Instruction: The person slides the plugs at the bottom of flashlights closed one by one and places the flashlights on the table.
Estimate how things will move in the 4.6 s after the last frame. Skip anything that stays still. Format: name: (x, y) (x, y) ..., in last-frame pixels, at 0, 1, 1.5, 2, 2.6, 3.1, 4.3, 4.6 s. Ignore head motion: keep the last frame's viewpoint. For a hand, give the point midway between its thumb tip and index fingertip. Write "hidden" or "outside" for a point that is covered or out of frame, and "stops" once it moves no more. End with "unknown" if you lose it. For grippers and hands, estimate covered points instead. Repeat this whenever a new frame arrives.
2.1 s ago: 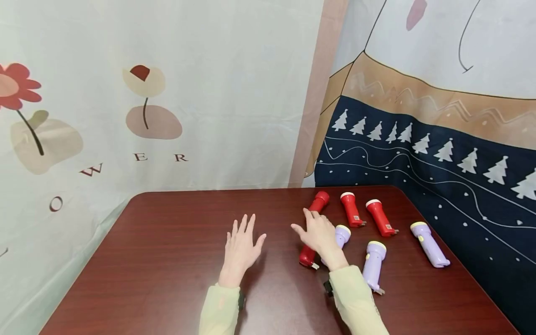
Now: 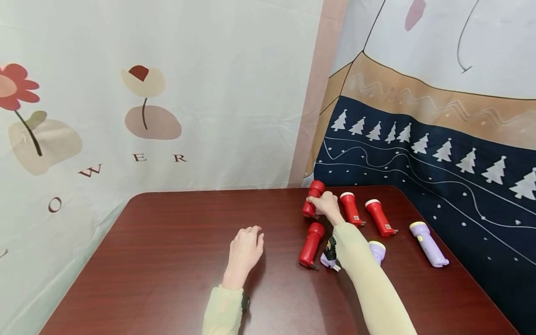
all-red flashlight: (313, 199) (300, 202) (298, 209) (295, 213) stops
left hand: (254, 234) (280, 226) (285, 227) (285, 229) (283, 231) stops
right hand: (306, 202) (295, 204) (291, 211) (289, 214) (287, 217) stops

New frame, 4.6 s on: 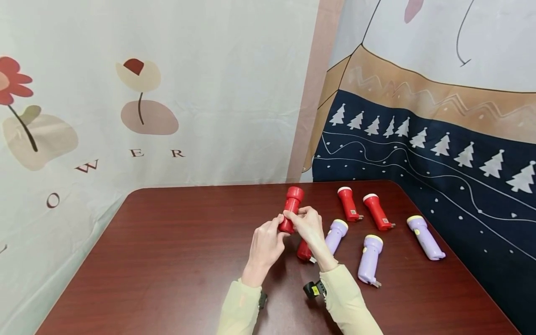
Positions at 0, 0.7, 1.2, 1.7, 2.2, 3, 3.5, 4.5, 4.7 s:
all-red flashlight: (291, 209) (291, 210) (292, 210) (291, 211) (289, 212) (257, 210) (222, 225) (212, 232) (214, 232)
left hand: (278, 225) (278, 225) (277, 226) (276, 226) (275, 226) (210, 217) (189, 225) (188, 229) (191, 229)
right hand: (283, 212) (284, 213) (284, 213) (284, 215) (282, 215) (249, 213) (215, 228) (204, 237) (213, 231)

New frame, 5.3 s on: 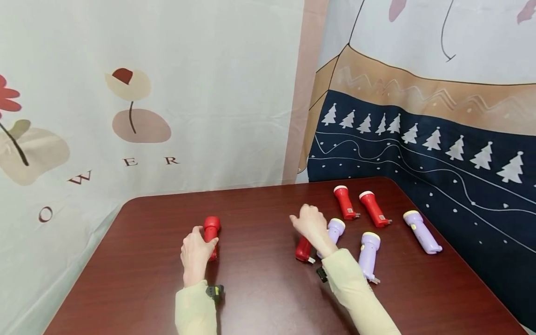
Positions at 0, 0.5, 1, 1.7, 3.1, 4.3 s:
all-red flashlight: (305, 246) (305, 246) (304, 238) (304, 233) (296, 216) (298, 215)
left hand: (200, 234) (202, 235) (202, 235) (202, 235) (276, 223) (291, 232)
right hand: (288, 217) (298, 232) (296, 232) (296, 230) (290, 213) (291, 211)

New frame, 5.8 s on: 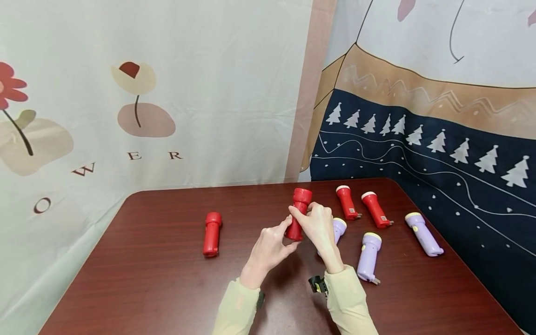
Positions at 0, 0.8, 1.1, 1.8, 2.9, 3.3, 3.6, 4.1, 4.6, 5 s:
all-red flashlight: (298, 215) (299, 216) (299, 216) (299, 217) (300, 218) (297, 219) (299, 220) (279, 225) (242, 229) (233, 233)
left hand: (289, 231) (288, 233) (288, 234) (288, 234) (288, 235) (276, 233) (218, 218) (204, 238) stops

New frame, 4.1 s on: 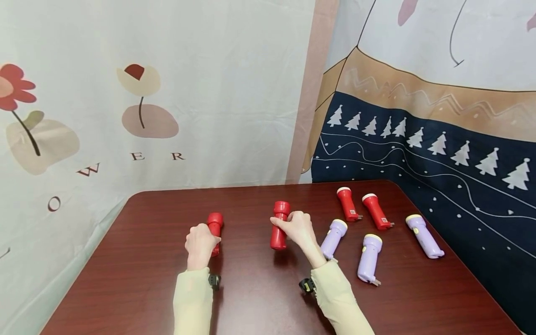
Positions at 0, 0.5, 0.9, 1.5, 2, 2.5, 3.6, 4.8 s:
all-red flashlight: (280, 225) (243, 228) (234, 232) (228, 231) stops
right hand: (271, 223) (233, 228) (225, 230) (219, 231) (221, 231) (234, 224) (329, 223) (327, 237)

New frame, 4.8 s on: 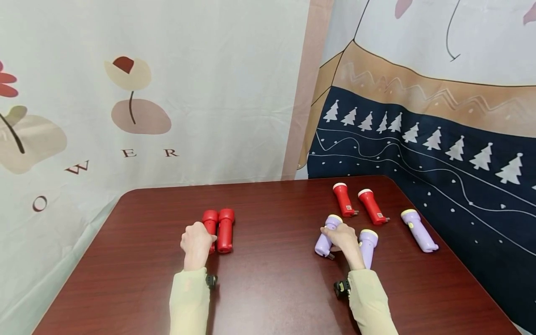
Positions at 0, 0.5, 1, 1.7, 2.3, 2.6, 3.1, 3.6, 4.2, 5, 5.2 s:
purple flashlight with yellow rim: (327, 235) (326, 235) (323, 226) (319, 221) (310, 218) (307, 218) (306, 218) stops
left hand: (201, 237) (202, 238) (203, 239) (227, 215) (279, 227) (289, 231) stops
right hand: (323, 233) (321, 232) (317, 225) (312, 220) (303, 216) (300, 216) (298, 217) stops

